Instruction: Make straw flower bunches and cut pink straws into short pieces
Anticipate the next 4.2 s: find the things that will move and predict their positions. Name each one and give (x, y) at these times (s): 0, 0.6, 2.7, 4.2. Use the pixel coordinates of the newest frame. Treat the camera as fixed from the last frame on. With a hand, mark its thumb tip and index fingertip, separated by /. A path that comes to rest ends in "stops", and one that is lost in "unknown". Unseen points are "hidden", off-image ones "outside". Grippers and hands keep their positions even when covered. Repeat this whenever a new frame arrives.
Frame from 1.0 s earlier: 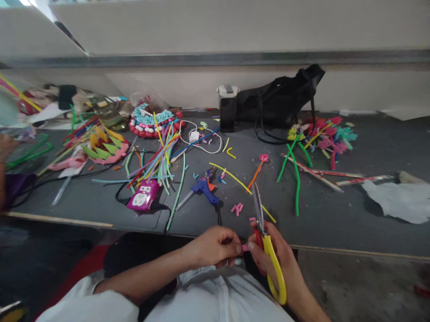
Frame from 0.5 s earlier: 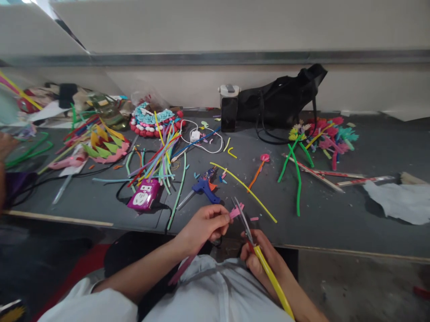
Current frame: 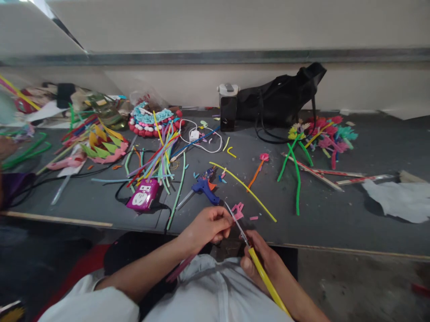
scissors with yellow and red handles: (251, 250) (253, 247) (263, 242) (253, 250)
bunch of pink straws: (193, 255) (194, 254) (219, 229) (201, 254)
right hand: (240, 259)/(238, 241) (242, 249)/(241, 243) (249, 244)/(250, 233) (238, 258)/(239, 239)

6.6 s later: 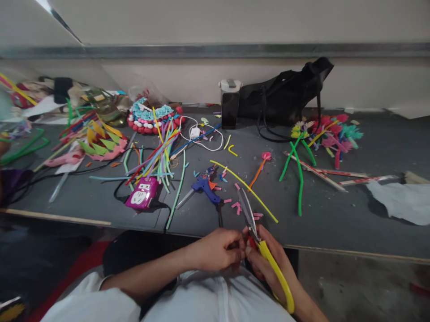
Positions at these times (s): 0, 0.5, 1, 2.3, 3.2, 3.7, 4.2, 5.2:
scissors with yellow and red handles: (259, 243) (261, 241) (256, 245) (252, 251) (255, 247) (267, 246) (278, 240) (251, 266)
bunch of pink straws: (232, 250) (235, 252) (227, 226) (217, 231) (215, 231) (203, 258) (203, 279) (214, 233)
left hand: (248, 255)/(243, 258) (241, 252)/(239, 259) (237, 226)/(231, 231) (238, 222)/(234, 226) (238, 218)/(231, 224) (231, 233)/(228, 240) (228, 255)/(225, 255) (228, 226)/(228, 234)
right hand: (246, 245)/(245, 236) (248, 241)/(248, 231) (242, 247)/(243, 239) (241, 252)/(241, 246) (242, 246)/(245, 247) (266, 238)/(251, 233) (278, 235)/(258, 221) (240, 268)/(236, 249)

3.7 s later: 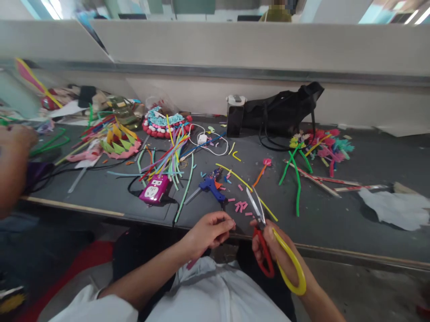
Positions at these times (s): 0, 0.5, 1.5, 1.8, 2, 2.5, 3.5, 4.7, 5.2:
scissors with yellow and red handles: (268, 234) (277, 228) (253, 254) (251, 253) (251, 254) (253, 252) (263, 244) (260, 239) (264, 239)
bunch of pink straws: (212, 241) (211, 258) (221, 223) (218, 230) (218, 231) (217, 235) (219, 230) (239, 243) (243, 243)
left hand: (237, 221)/(233, 228) (234, 237)/(231, 241) (233, 216)/(233, 224) (234, 224)/(234, 227) (235, 225)/(234, 228) (240, 226)/(239, 230) (244, 216)/(242, 224) (249, 245)/(243, 254) (244, 245)/(240, 250)
right hand: (267, 225)/(253, 225) (278, 221)/(260, 213) (244, 253)/(239, 242) (240, 253)/(238, 242) (241, 254)/(238, 242) (243, 252)/(241, 244) (252, 242)/(249, 240) (244, 233)/(245, 227) (248, 234)/(249, 226)

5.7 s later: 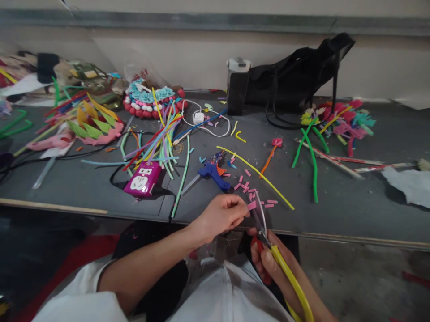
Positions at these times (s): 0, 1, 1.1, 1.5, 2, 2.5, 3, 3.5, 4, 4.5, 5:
scissors with yellow and red handles: (277, 239) (264, 249) (264, 248) (265, 250) (265, 245) (278, 235) (277, 236) (280, 235) (267, 249) (260, 253) (262, 252)
bunch of pink straws: (246, 209) (241, 214) (241, 214) (241, 214) (242, 214) (254, 231) (254, 237) (255, 241) (247, 210) (244, 215) (244, 216)
left hand: (251, 210)/(247, 217) (246, 216)/(246, 221) (247, 216)/(246, 222) (249, 216)/(244, 224) (251, 212)/(246, 220) (256, 233)/(255, 238) (255, 246)/(252, 251) (253, 241)/(249, 247) (246, 213)/(242, 219) (244, 218)/(244, 223) (246, 218)/(244, 225)

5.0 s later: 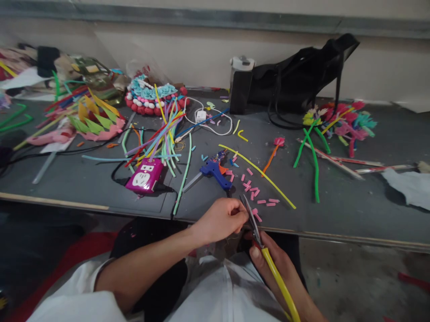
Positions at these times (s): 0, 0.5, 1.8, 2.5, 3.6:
scissors with yellow and red handles: (264, 250) (265, 248) (277, 234) (277, 236) (272, 238)
bunch of pink straws: (247, 214) (247, 214) (254, 236) (257, 238) (253, 238)
left hand: (249, 216)/(246, 223) (249, 214)/(245, 222) (253, 245)/(261, 233) (257, 243)/(257, 238) (253, 243)/(252, 241)
right hand: (251, 246)/(244, 237) (249, 246)/(246, 240) (260, 231)/(257, 220) (258, 231)/(257, 219) (253, 232)/(250, 223)

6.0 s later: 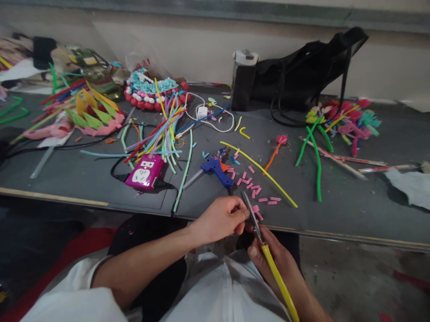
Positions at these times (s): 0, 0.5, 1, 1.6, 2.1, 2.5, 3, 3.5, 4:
scissors with yellow and red handles: (264, 247) (266, 247) (272, 241) (288, 232) (287, 235) (294, 237) (279, 242) (270, 245) (267, 246)
bunch of pink straws: (249, 212) (250, 212) (249, 211) (267, 233) (266, 235) (262, 236) (255, 206) (252, 204) (250, 212)
left hand: (251, 211)/(247, 220) (254, 211)/(248, 219) (255, 211)/(248, 218) (273, 240)/(268, 228) (272, 239)/(260, 232) (266, 238)/(256, 242) (257, 208)/(250, 215) (254, 207)/(248, 215) (254, 213)/(250, 220)
right hand: (248, 245)/(247, 231) (252, 243)/(248, 236) (258, 241)/(256, 233) (267, 231)/(265, 218) (266, 233)/(264, 218) (269, 230)/(272, 216) (269, 242)/(259, 228) (259, 246)/(250, 229) (256, 243)/(244, 226)

